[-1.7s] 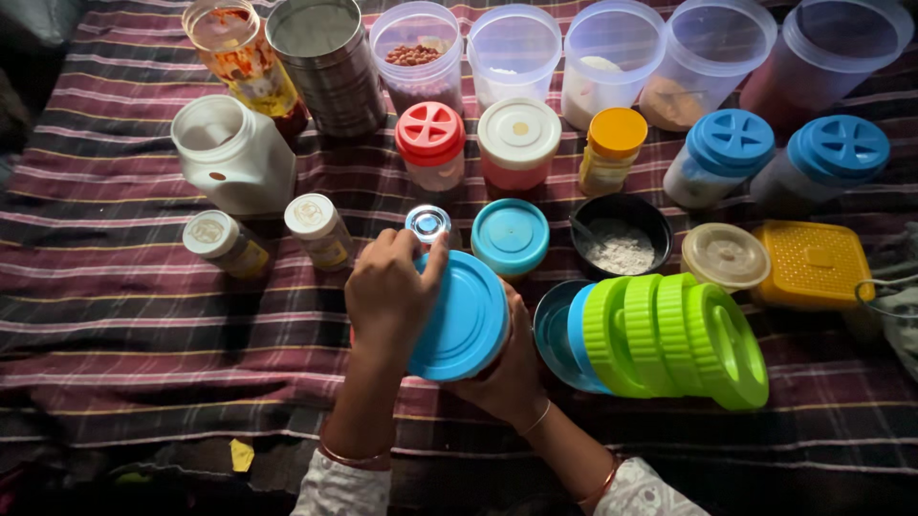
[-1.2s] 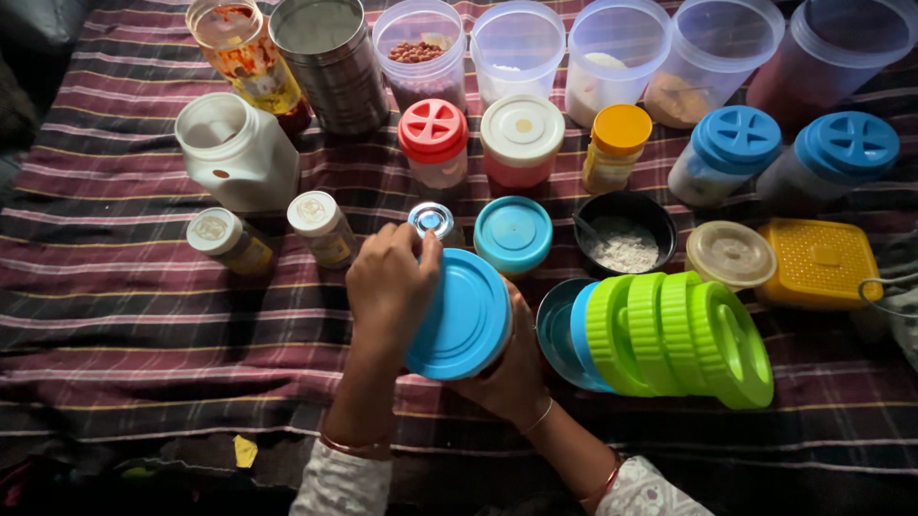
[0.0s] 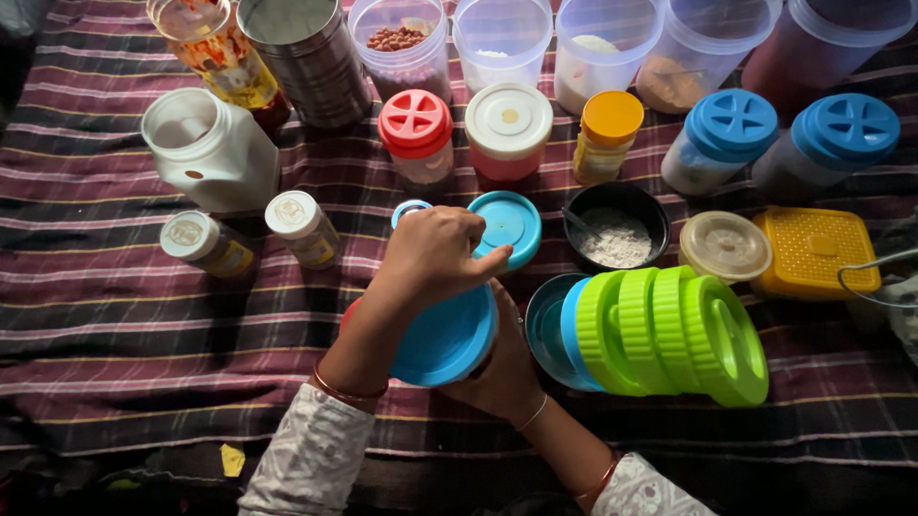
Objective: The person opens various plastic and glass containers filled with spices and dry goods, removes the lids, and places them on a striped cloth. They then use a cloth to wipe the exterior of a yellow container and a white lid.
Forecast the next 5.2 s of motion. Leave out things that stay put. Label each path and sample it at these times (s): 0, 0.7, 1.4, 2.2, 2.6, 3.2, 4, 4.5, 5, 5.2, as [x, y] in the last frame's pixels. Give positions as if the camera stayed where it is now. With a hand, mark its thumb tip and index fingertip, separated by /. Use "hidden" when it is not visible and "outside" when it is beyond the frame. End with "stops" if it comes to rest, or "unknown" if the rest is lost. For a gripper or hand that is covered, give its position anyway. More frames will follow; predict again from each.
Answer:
flat round blue lid: [436, 328] [431, 333] [428, 308] [304, 314] [294, 314] stops
clear tub of yellow grain: [446, 338] [442, 341] [476, 309] [442, 306] [444, 302] [268, 123] [311, 126] [305, 136] stops
red screw lid with cross pattern: [415, 119] [415, 119] [415, 119] [415, 119] [415, 119] [415, 119] [415, 119] [415, 119] [421, 121] [386, 145]
small clear jar of dark powder: [423, 162] [423, 162] [423, 162] [423, 162] [423, 162] [423, 162] [423, 162] [423, 162] [435, 165] [428, 140]
left hand: [509, 254]/[467, 254] [497, 248]/[464, 257] [467, 210]/[439, 232] [333, 292]/[314, 283] [453, 372]/[455, 349] [321, 200]/[288, 193] [346, 159]/[329, 152] [377, 145]/[342, 107] [446, 155]/[404, 78] [420, 178]/[365, 92]

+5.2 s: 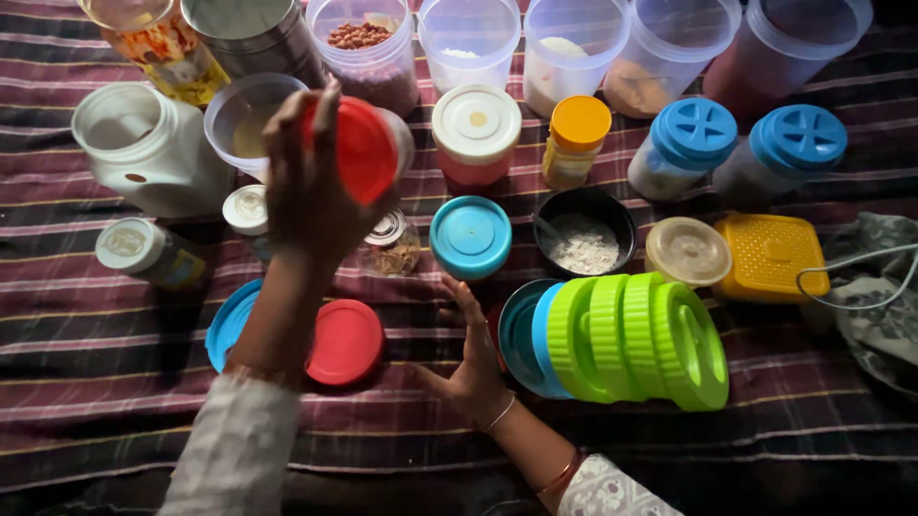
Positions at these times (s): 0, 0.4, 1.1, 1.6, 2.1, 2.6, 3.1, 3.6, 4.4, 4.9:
red screw lid with cross pattern: [354, 148] [409, 327] [365, 314] [385, 324] [404, 334] stops
small clear jar of dark powder: [399, 143] [454, 331] [431, 330] [448, 330] [368, 141] [396, 147] [391, 138] [369, 135] stops
round white lid: [475, 120] [475, 120] [475, 120] [475, 120] [475, 120] [475, 120] [475, 120] [475, 120] [463, 141] [380, 326]
pink container of red powder: [473, 168] [473, 168] [473, 168] [473, 168] [473, 168] [473, 168] [473, 168] [473, 168] [483, 188] [428, 342]
left hand: [389, 182]/[331, 92] [436, 381]/[436, 269] [389, 321]/[345, 260] [473, 393]/[420, 267] [414, 171]/[306, 78] [423, 163]/[362, 90] [416, 156]/[351, 86] [505, 148]/[472, 57] [499, 193]/[458, 83] [408, 383]/[364, 264]
right hand: [403, 369]/[463, 280] [394, 385]/[475, 296] [401, 363]/[457, 293] [410, 370]/[456, 295] [408, 359]/[470, 278] [413, 355]/[475, 280] [416, 355]/[475, 280] [417, 353]/[479, 277] [416, 351]/[472, 277] [386, 381]/[442, 304]

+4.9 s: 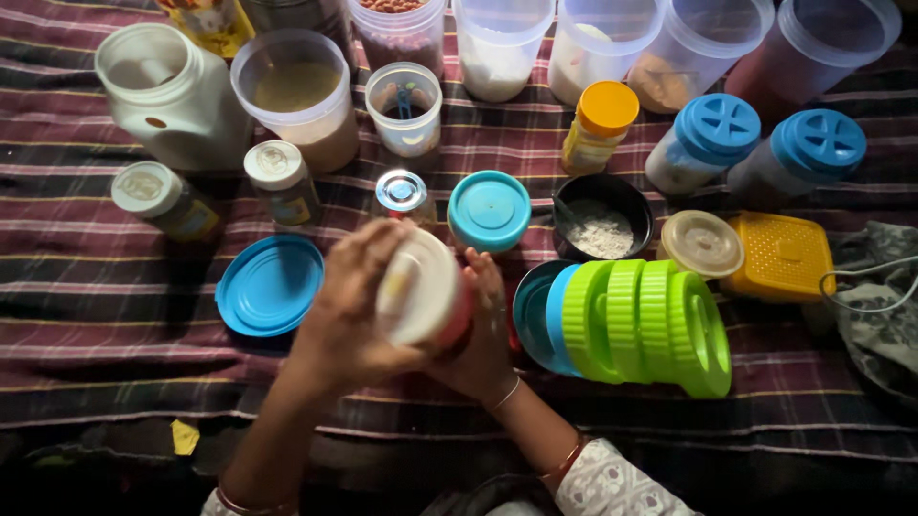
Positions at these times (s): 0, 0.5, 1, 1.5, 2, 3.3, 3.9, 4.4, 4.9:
small clear jar of dark powder: [404, 109] [404, 109] [404, 109] [404, 109] [404, 109] [407, 88] [536, 40] [586, 38] [602, 52]
round white lid: [416, 287] [411, 289] [359, 287] [394, 273] stops
pink container of red powder: [458, 308] [455, 306] [453, 282] [476, 274] [557, 86] [544, 115] [544, 115] [532, 112] [468, 99]
left hand: [434, 347]/[406, 224] [456, 329]/[391, 242] [382, 303]/[320, 235] [499, 324]/[420, 201] [547, 138]/[499, 12] [412, 125]/[412, 121] [506, 106]/[524, 87] [511, 91]/[520, 64] [463, 130]/[456, 138]
right hand: [406, 347]/[473, 274] [408, 345]/[468, 277] [425, 333]/[513, 269] [474, 303]/[508, 253] [425, 332]/[473, 261] [445, 294]/[509, 226] [529, 129]/outside [570, 88]/outside [589, 87]/outside

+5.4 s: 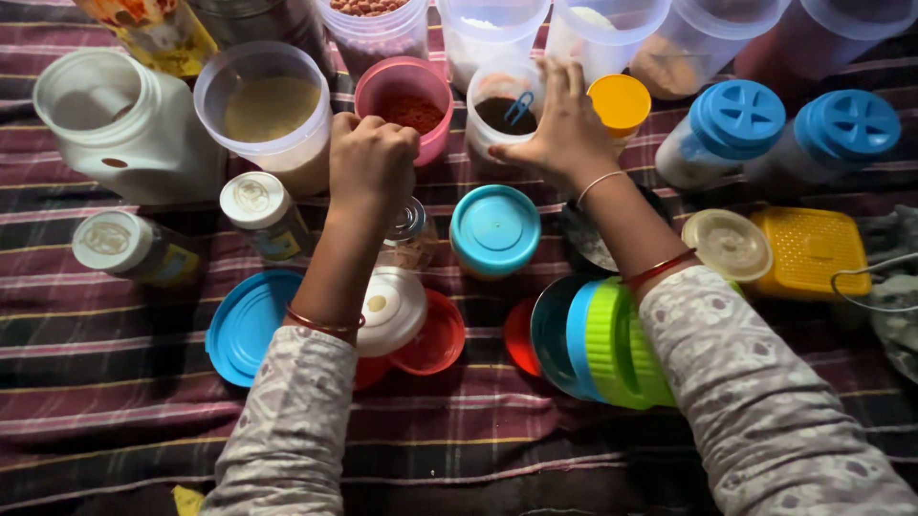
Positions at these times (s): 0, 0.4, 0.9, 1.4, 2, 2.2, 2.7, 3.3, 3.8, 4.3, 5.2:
small orange lid: [620, 102] [620, 102] [620, 102] [620, 102] [620, 102] [620, 102] [620, 102] [620, 102] [590, 112] [607, 111] [592, 230]
small jar with yellow label: [586, 151] [586, 151] [586, 151] [586, 151] [586, 151] [586, 151] [586, 151] [586, 151] [575, 153] [595, 152] [580, 262]
left hand: [405, 144]/[407, 155] [420, 169]/[423, 120] [470, 254]/[476, 210] [511, 320]/[520, 279] [503, 309]/[513, 276] [499, 304]/[511, 274] [502, 301]/[510, 275] [503, 304]/[514, 280] [503, 307]/[513, 281] [498, 302]/[508, 279] [576, 276]/[553, 190]
right hand: [498, 156]/[546, 62] [493, 160]/[548, 69] [497, 212]/[526, 106] [533, 271]/[543, 217] [530, 273]/[535, 227] [531, 276]/[536, 227] [529, 274]/[534, 224] [542, 264]/[549, 200] [559, 161]/[606, 88] [569, 149]/[625, 89] [542, 270]/[581, 188]

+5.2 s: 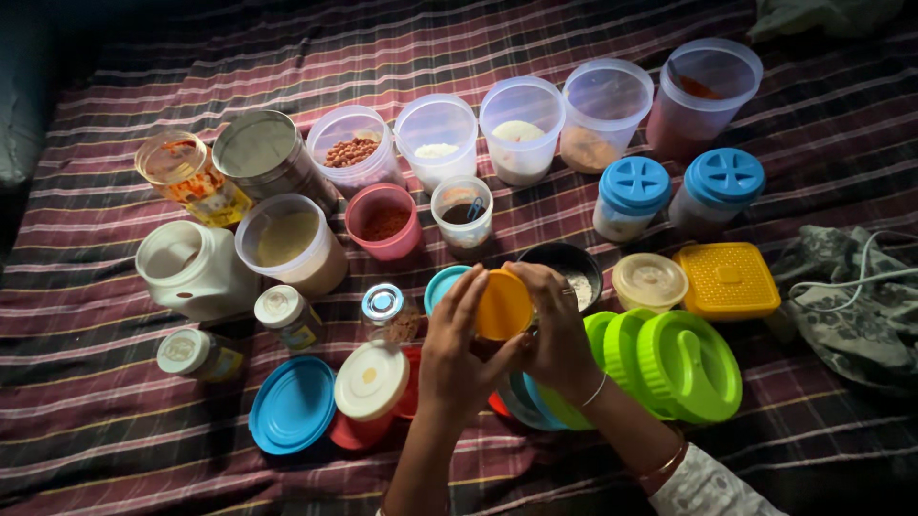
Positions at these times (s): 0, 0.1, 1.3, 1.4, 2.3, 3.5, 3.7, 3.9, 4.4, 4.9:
small orange lid: [501, 304] [496, 309] [476, 330] [485, 330] [484, 329] [460, 348] [478, 378] stops
small jar with yellow label: [516, 327] [518, 324] [509, 319] [511, 320] [511, 316] [518, 290] [545, 269] [550, 195] [546, 203] [544, 202]
left hand: [522, 338]/[481, 272] [518, 339]/[478, 275] [495, 356]/[447, 298] [500, 366]/[478, 292] [504, 363]/[473, 290] [481, 364]/[453, 327] [495, 395]/[471, 340] [497, 407]/[488, 353] [498, 393]/[479, 345] [497, 395]/[478, 344]
right hand: [497, 336]/[513, 264] [493, 338]/[509, 266] [510, 339]/[504, 289] [513, 340]/[502, 288] [497, 346]/[505, 287] [514, 319]/[534, 261] [532, 298]/[564, 240] [538, 232]/[574, 181] [542, 225]/[558, 173] [553, 227]/[577, 154]

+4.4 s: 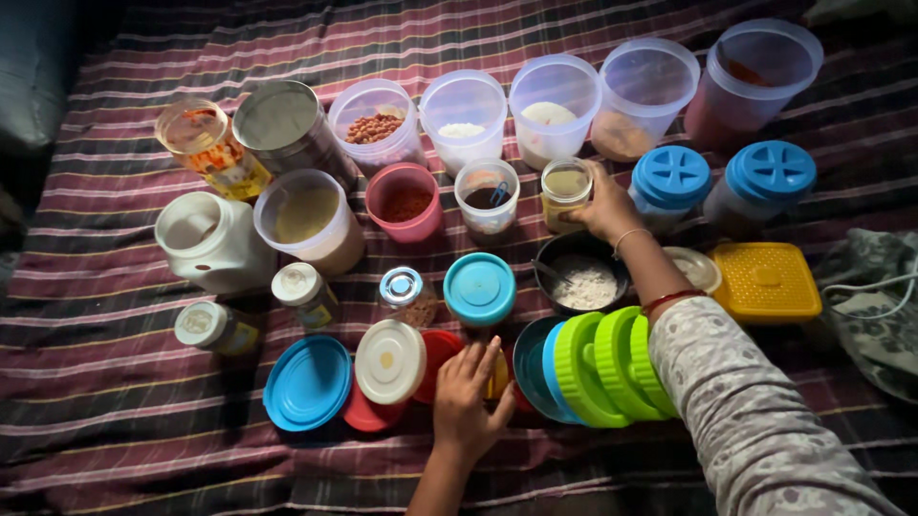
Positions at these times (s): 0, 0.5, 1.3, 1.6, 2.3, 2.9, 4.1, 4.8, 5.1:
small orange lid: [496, 374] [495, 374] [480, 370] [477, 363] [459, 382] [459, 382] [459, 382] hidden hidden
blue screw lid with cross pattern: [670, 176] [670, 176] [663, 177] [670, 181] [700, 215] [531, 424] [525, 474] [439, 387] [463, 404]
clear jar of white powder: [657, 214] [657, 214] [639, 219] [645, 221] [629, 250] [501, 487] [533, 486] [575, 386] [634, 269]
left hand: [510, 386]/[494, 337] [509, 388]/[492, 336] [505, 379]/[503, 355] [502, 375]/[500, 359] [501, 379]/[488, 358] [561, 483]/[490, 363] outside/[521, 359] [496, 386]/[412, 342] [504, 409]/[466, 374]
right hand: [561, 216]/[581, 163] [573, 219]/[602, 144] [641, 204]/[693, 146] [646, 215]/[698, 156] [659, 250]/[755, 193] [547, 471]/[585, 354] [537, 464]/[569, 362] [555, 406]/[606, 342] [615, 282]/[679, 230]

